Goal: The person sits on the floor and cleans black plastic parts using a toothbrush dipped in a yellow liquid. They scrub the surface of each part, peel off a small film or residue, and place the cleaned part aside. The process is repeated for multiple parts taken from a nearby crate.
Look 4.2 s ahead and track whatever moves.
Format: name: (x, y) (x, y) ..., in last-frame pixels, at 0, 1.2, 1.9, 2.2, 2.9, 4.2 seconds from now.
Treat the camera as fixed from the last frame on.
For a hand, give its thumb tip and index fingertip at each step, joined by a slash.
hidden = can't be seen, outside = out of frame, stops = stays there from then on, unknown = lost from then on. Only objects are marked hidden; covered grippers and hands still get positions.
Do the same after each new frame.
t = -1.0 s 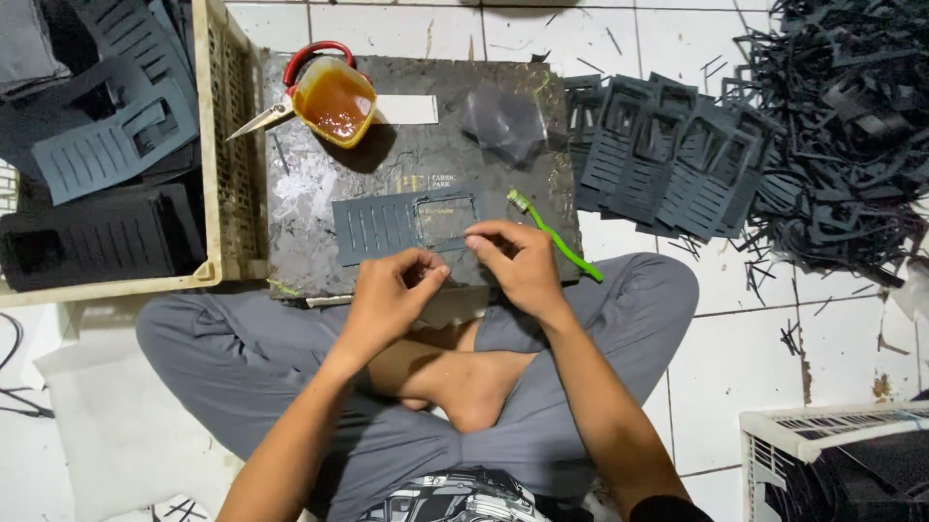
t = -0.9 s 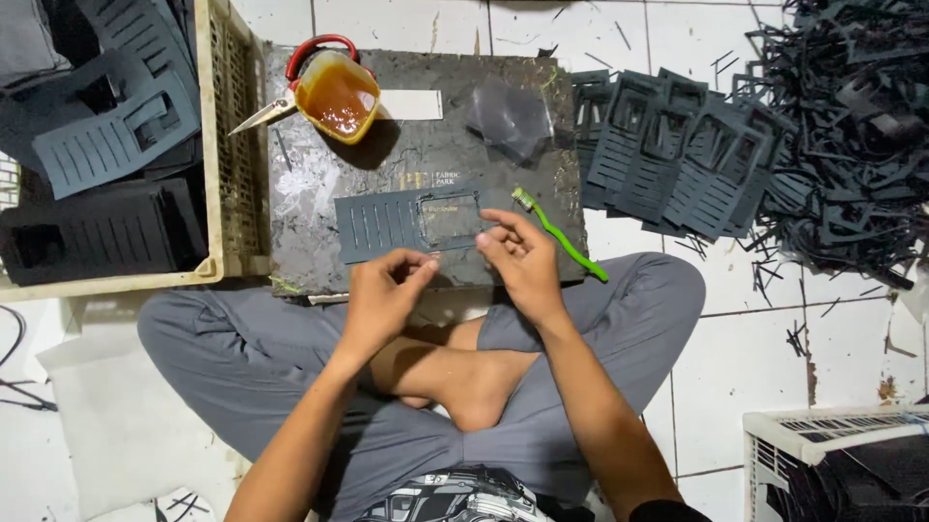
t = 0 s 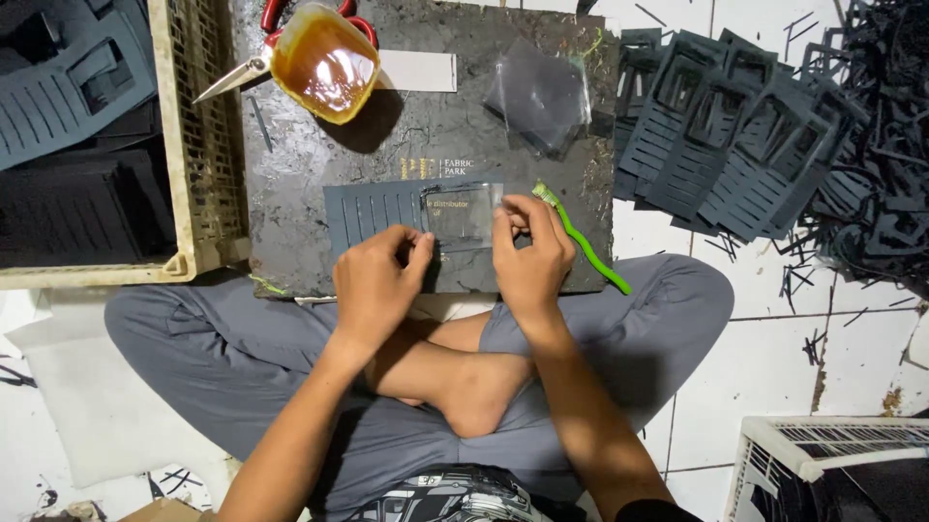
left hand: (426, 238)/(418, 250) (428, 237)/(412, 261) (409, 187)/(405, 173) (419, 181)/(405, 169) (426, 219)/(413, 162) (415, 181)/(395, 143)
right hand: (501, 208)/(505, 199) (499, 228)/(496, 224) (465, 228)/(456, 210) (442, 211)/(419, 197) (452, 268)/(426, 237) (494, 211)/(469, 180)

